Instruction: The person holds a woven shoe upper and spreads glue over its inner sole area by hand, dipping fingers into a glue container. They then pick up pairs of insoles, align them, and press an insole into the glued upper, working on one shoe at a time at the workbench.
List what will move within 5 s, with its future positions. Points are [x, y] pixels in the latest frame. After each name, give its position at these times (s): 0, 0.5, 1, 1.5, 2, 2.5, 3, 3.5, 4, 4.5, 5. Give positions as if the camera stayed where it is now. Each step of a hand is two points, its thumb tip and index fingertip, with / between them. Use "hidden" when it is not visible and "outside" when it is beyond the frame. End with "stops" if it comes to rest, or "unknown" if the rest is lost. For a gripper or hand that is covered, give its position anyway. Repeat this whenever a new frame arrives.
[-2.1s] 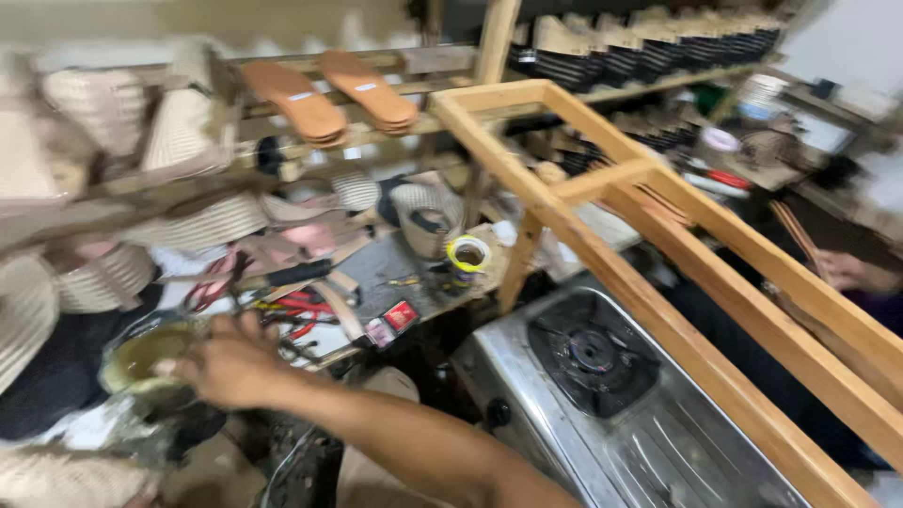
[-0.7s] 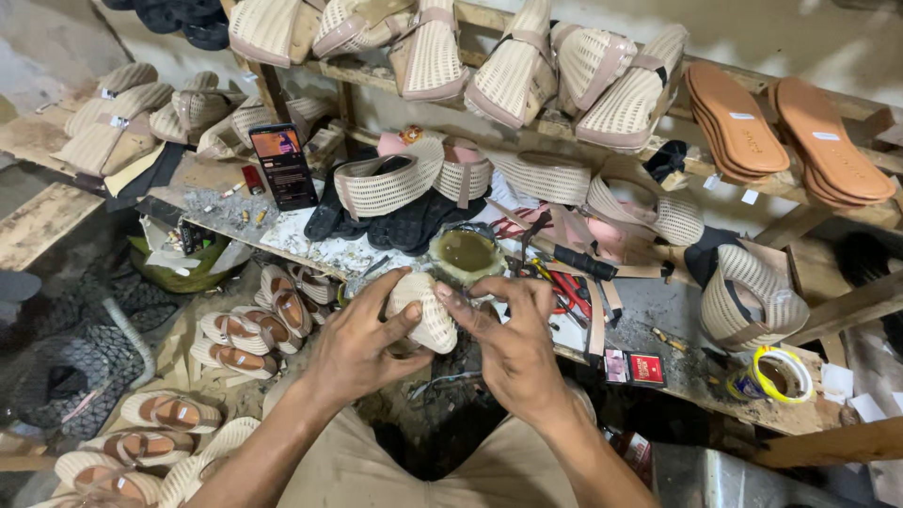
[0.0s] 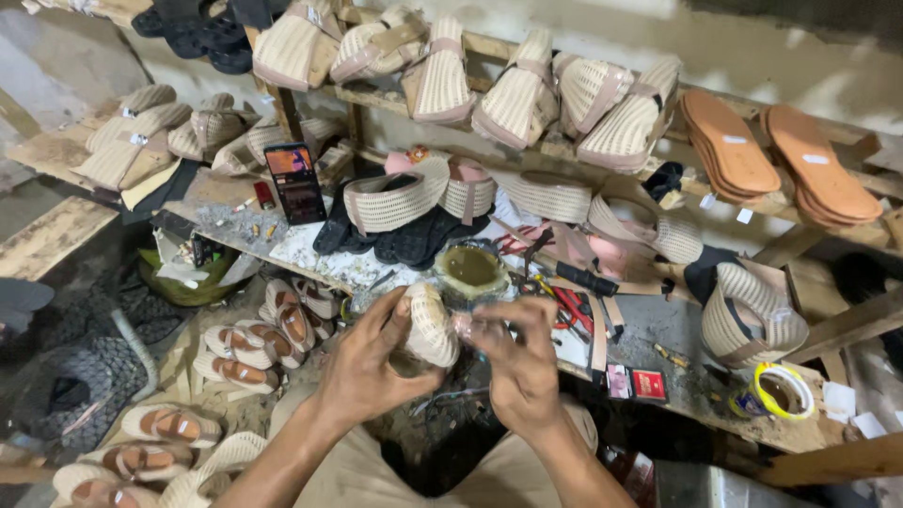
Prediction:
cream woven shoe upper on a last: [427, 327] [410, 323] [421, 318] [420, 346] [417, 355] [417, 363] [413, 372] [409, 385] [404, 396] [401, 347] [400, 332]
left hand: [436, 372]/[404, 300] [438, 374]/[390, 288] [445, 366]/[392, 273] [410, 309]/[381, 252] [419, 333]/[399, 255] [428, 346]/[416, 261] [421, 346]/[420, 266] [396, 351]/[433, 288] [392, 317]/[442, 338] [352, 292]/[412, 289] [358, 294]/[400, 279]
right hand: [481, 351]/[453, 327] [479, 346]/[441, 327] [481, 336]/[450, 310] [476, 300]/[488, 259] [474, 278]/[468, 272] [483, 292]/[449, 255] [489, 308]/[444, 289] [483, 299]/[439, 284] [492, 325]/[430, 309] [490, 340]/[437, 322] [436, 388]/[459, 315]

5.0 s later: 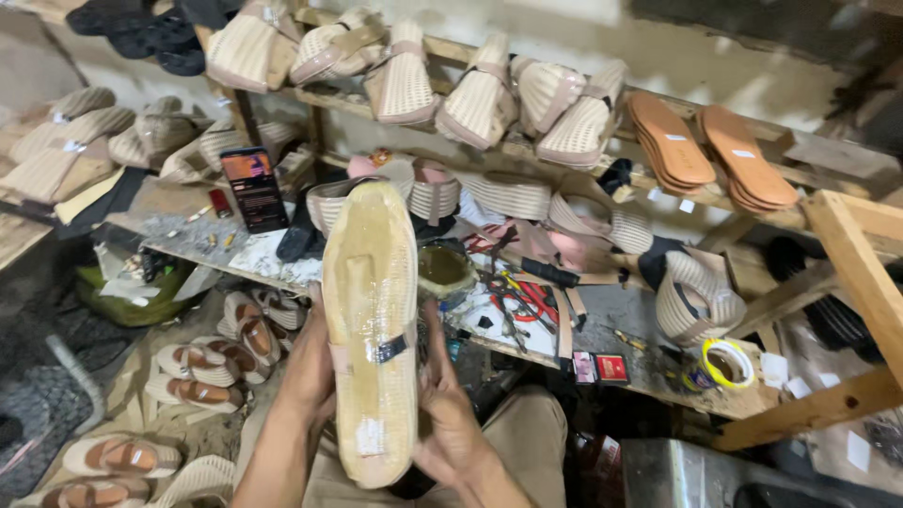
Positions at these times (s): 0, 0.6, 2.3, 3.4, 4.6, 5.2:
cream woven shoe upper on a last: [371, 336] [368, 270] hidden hidden hidden hidden
stack of tan insoles: [667, 143] [667, 143] [667, 143] [652, 200] [441, 347] [446, 329]
left hand: [327, 301]/[368, 283] [340, 366]/[356, 316] [310, 39]/outside [343, 354]/[351, 326] [364, 344]/[425, 343] [350, 334]/[413, 318]
right hand: [411, 388]/[429, 315] [393, 334]/[466, 255] [622, 259]/[679, 216] [592, 299]/[627, 298] [453, 416]/[530, 358] [463, 401]/[546, 355]

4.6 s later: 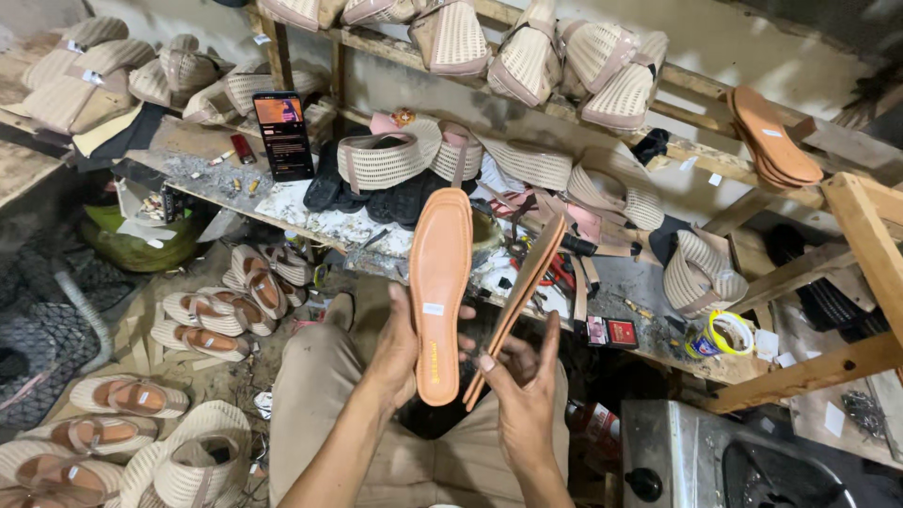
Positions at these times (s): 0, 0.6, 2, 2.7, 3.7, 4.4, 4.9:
stack of tan insoles: [473, 299] [477, 282] [454, 263] [470, 260] [542, 191] [557, 191] [545, 197]
left hand: [404, 289]/[458, 294] [389, 279]/[445, 271] [438, 292]/[426, 260] [455, 302]/[441, 267] [494, 222]/[500, 205] [513, 260]/[508, 230] [513, 264]/[504, 228]
right hand: [485, 360]/[556, 314] [493, 348]/[571, 313] [487, 315]/[543, 279] [528, 312]/[587, 292] [554, 284]/[667, 270] [568, 273]/[681, 257] [553, 275]/[661, 258]

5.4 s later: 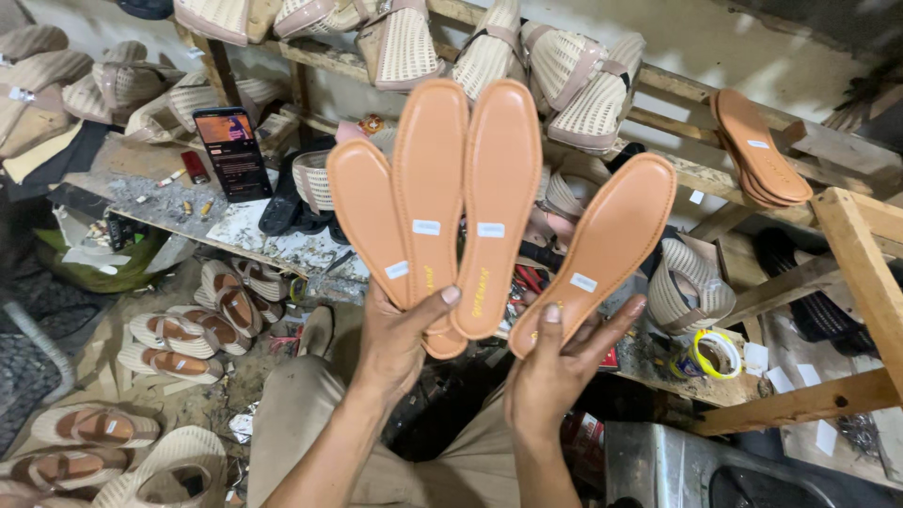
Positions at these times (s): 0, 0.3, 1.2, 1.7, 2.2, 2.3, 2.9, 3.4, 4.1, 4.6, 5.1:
stack of tan insoles: [466, 219] [431, 211] [510, 253] [497, 275] [469, 274] [470, 274] [464, 285] [719, 131] [687, 132] stops
stack of tan insoles: [758, 147] [758, 147] [758, 147] [758, 147] [758, 147] [758, 147] [758, 147] [758, 147] [759, 142] [461, 253] [422, 268]
left hand: [455, 294]/[435, 248] [429, 284]/[401, 239] [476, 323]/[466, 286] [489, 327]/[492, 296] [451, 309]/[480, 293] [445, 306]/[476, 290] [439, 309]/[472, 288] [437, 302]/[457, 275] [432, 298]/[455, 284] [442, 286]/[492, 256] [363, 277]/[406, 257]
right hand: [551, 312]/[638, 302] [555, 316]/[634, 304] [527, 339]/[640, 322] [514, 355]/[609, 311] [513, 337]/[574, 296] [489, 346]/[563, 297] [463, 381]/[546, 325] [675, 216]/[779, 177] [755, 186]/[822, 132] [488, 381]/[557, 338] [448, 352]/[533, 297]

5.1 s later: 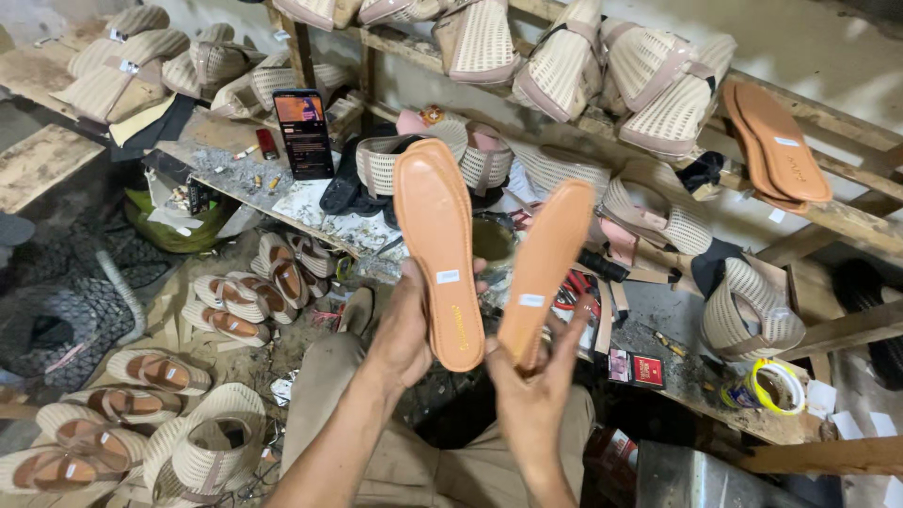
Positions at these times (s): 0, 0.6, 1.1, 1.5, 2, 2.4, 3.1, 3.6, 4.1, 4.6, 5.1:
stack of tan insoles: [473, 261] [480, 266] [494, 272] [511, 276] [549, 277] [545, 277] [523, 269] [518, 271] [522, 275] [512, 272] [481, 268]
left hand: [418, 264]/[460, 248] [466, 274]/[457, 245] [458, 274]/[474, 255] [475, 281]/[483, 262] [416, 255]/[484, 252] [441, 260]/[479, 251] [461, 299]/[451, 265] [461, 299]/[456, 262] [466, 303]/[461, 267] [471, 308]/[471, 275] [466, 300]/[452, 254]
right hand: [492, 347]/[584, 302] [515, 345]/[576, 304] [508, 347]/[560, 307] [524, 350]/[594, 308] [563, 348]/[631, 324] [562, 348]/[624, 322] [564, 342]/[624, 313] [562, 346]/[618, 312] [560, 347]/[616, 318] [540, 343]/[591, 305] [541, 341]/[595, 308]

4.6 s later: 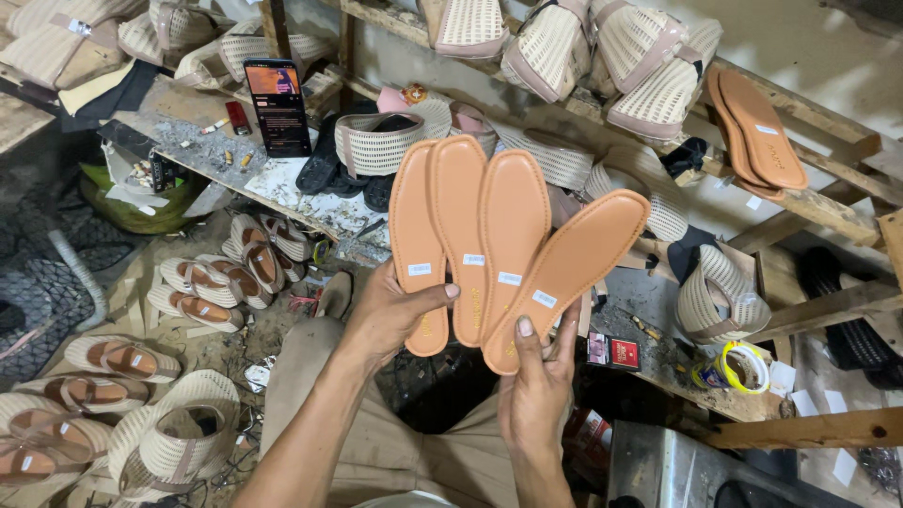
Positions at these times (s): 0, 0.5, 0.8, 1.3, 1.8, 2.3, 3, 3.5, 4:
stack of tan insoles: [497, 254] [465, 250] [467, 255] [467, 256] [472, 259] [499, 268] [504, 271] [455, 263] [887, 218]
left hand: [454, 290]/[454, 257] [450, 282]/[435, 235] [445, 275]/[438, 239] [448, 276]/[440, 241] [453, 280]/[448, 247] [468, 282]/[475, 261] [456, 284]/[484, 276] [436, 275]/[470, 257] [434, 268]/[455, 254]
right hand: [523, 325]/[573, 288] [525, 323]/[577, 291] [521, 323]/[565, 286] [532, 318]/[560, 288] [529, 320]/[566, 286] [507, 322]/[574, 287] [517, 317]/[602, 286] [462, 359]/[511, 294] [785, 302]/outside

